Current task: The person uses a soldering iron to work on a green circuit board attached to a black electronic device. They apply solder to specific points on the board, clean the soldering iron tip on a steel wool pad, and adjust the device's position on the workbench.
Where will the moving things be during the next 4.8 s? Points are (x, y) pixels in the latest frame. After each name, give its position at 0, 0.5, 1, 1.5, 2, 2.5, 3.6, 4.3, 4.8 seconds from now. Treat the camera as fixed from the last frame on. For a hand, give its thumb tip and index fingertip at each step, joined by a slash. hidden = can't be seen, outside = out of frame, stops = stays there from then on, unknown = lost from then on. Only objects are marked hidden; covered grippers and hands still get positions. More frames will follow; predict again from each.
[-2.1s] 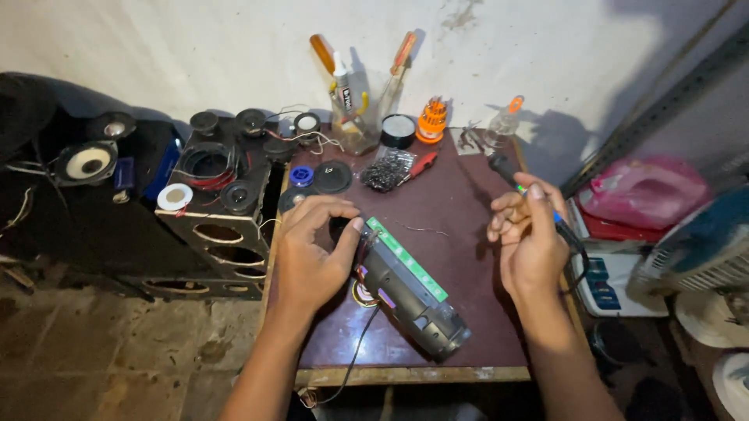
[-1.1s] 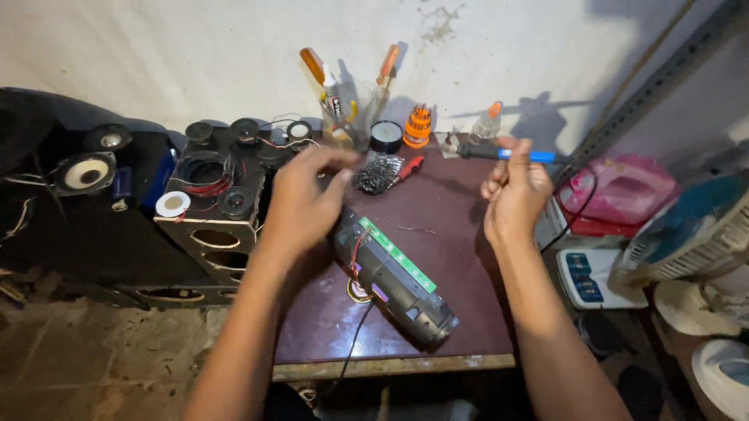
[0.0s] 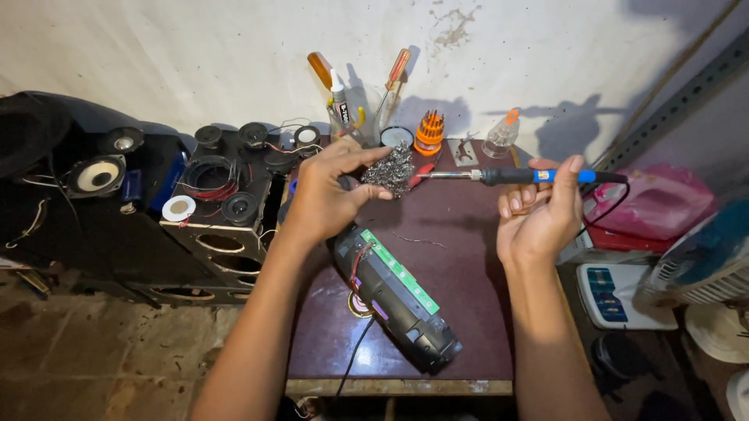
blue and black soldering iron: (517, 177) (501, 177) (496, 179) (516, 176) (506, 179) (517, 177) (497, 169) (495, 176) (525, 166)
steel wool pad: (391, 171) (397, 178) (398, 178) (392, 176) (395, 180) (392, 178) (383, 210) stops
left hand: (392, 195)/(388, 151) (398, 199)/(392, 164) (400, 196)/(397, 164) (392, 197)/(386, 163) (398, 199)/(392, 169) (394, 198)/(388, 168) (351, 168)/(356, 148) (313, 180)/(307, 153) (312, 189)/(303, 160)
right hand: (584, 163)/(533, 163) (562, 163)/(517, 163) (555, 161)/(509, 164) (582, 163)/(535, 164) (570, 161)/(525, 163) (584, 164)/(539, 163) (506, 173)/(506, 164) (489, 182)/(482, 189) (545, 184)/(550, 161)

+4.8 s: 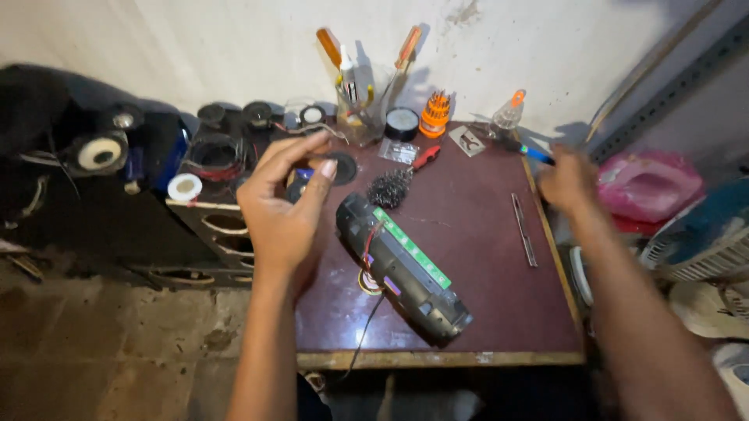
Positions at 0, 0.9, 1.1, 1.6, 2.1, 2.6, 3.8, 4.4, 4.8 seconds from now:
blue and black soldering iron: (523, 150) (501, 165) (496, 170) (496, 168) (512, 173) (502, 168) (504, 168) (483, 166) (483, 166)
slim metal utility knife: (523, 230) (523, 230) (523, 230) (523, 230) (516, 242) (509, 295) (498, 307) stops
left hand: (332, 162)/(324, 133) (329, 156)/(316, 128) (329, 156)/(315, 128) (589, 366)/(586, 328) (581, 314)/(527, 257) (578, 395)/(523, 317) (585, 399)/(575, 361) (355, 207)/(357, 186) (347, 202)/(353, 184)
right hand: (543, 167)/(548, 145) (510, 194)/(519, 183) (507, 193)/(516, 182) (510, 184)/(513, 183) (524, 194)/(525, 193) (508, 182)/(517, 193) (509, 182)/(515, 170) (391, 218)/(383, 212) (409, 201)/(422, 200)

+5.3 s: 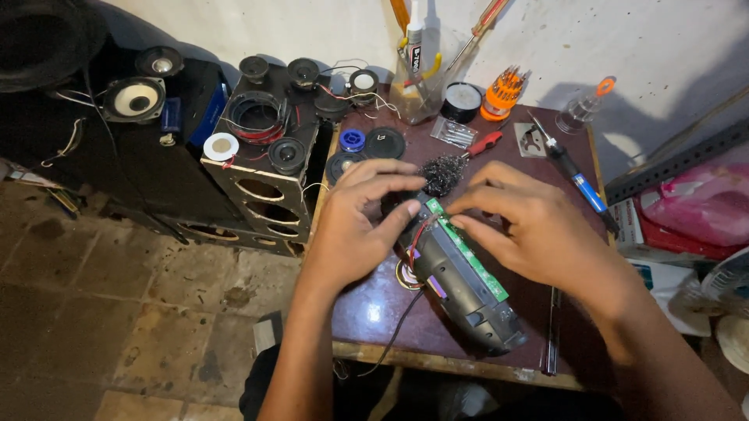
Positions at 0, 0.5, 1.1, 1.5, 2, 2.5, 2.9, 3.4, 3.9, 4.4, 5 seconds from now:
left hand: (416, 204)/(424, 183) (437, 218)/(436, 208) (435, 225)/(434, 218) (436, 225)/(434, 218) (435, 226)/(434, 218) (434, 226)/(435, 218) (435, 225)/(433, 219) (433, 221)/(432, 217) (434, 221)/(424, 186) stops
right hand: (455, 222)/(448, 212) (446, 219)/(446, 214) (445, 214)/(445, 214) (447, 213)/(447, 213) (455, 214)/(442, 210) (448, 220)/(450, 216) (450, 217)/(444, 215) (453, 206)/(445, 195) (451, 214)/(443, 212) (450, 221)/(443, 211) (449, 222)/(443, 214)

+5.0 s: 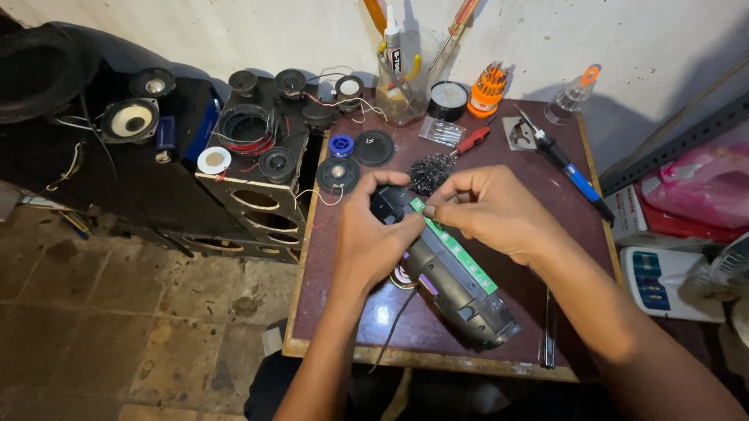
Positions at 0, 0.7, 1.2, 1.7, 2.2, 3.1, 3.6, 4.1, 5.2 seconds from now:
blue and black soldering iron: (561, 160) (561, 160) (561, 160) (561, 160) (561, 160) (561, 160) (561, 158) (563, 156) (530, 176)
left hand: (416, 218)/(409, 182) (415, 216)/(406, 182) (414, 215)/(406, 183) (414, 217)/(407, 183) (413, 216)/(405, 181) (416, 216)/(420, 186) (415, 217)/(423, 190) (415, 217)/(402, 162) (415, 213)/(402, 160)
right hand: (435, 220)/(429, 212) (436, 218)/(429, 209) (439, 218)/(430, 209) (438, 217)/(430, 211) (437, 216)/(429, 210) (441, 209)/(436, 209) (562, 164)/(579, 144) (557, 165)/(571, 154) (558, 173)/(524, 163)

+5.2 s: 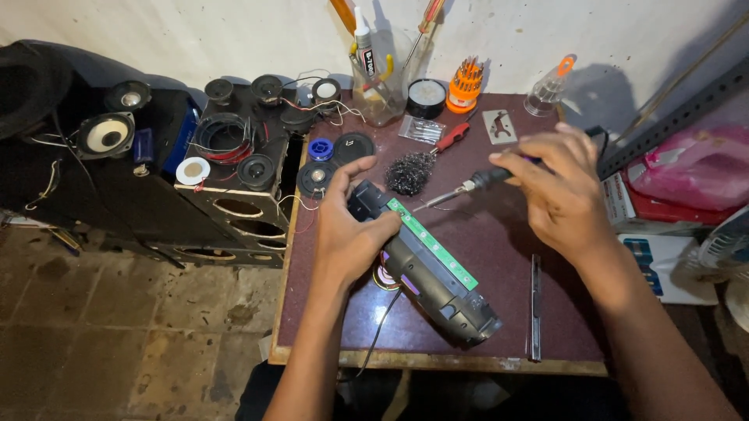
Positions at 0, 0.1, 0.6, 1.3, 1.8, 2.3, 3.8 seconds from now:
blue and black soldering iron: (503, 172) (499, 163) (528, 111) (499, 147) (486, 153) (484, 154) (478, 155)
right hand: (533, 167)/(498, 159) (524, 154)/(492, 150) (549, 118)/(527, 93) (494, 153)/(477, 142) (483, 154)/(467, 145) (479, 157)/(465, 148) (477, 156)/(460, 151)

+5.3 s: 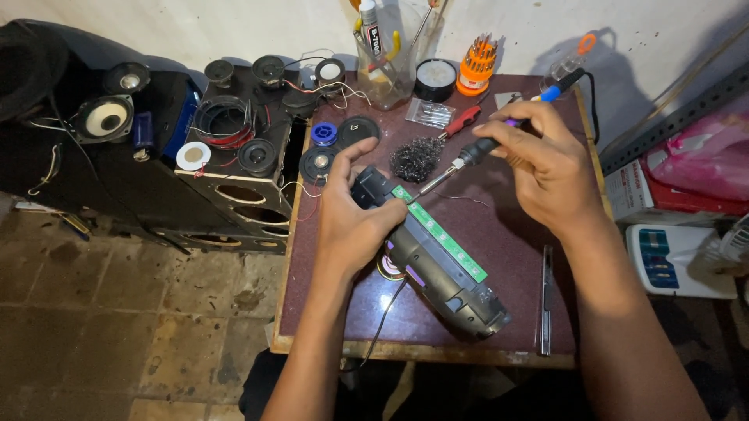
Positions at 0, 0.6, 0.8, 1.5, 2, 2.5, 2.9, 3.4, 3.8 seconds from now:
blue and black soldering iron: (496, 137) (495, 138) (495, 138) (515, 123) (547, 106) (557, 103) stops
right hand: (491, 139)/(474, 132) (489, 139)/(472, 132) (491, 140)/(475, 133) (513, 122)/(498, 113) (550, 110)/(541, 88) (554, 107)/(548, 86) stops

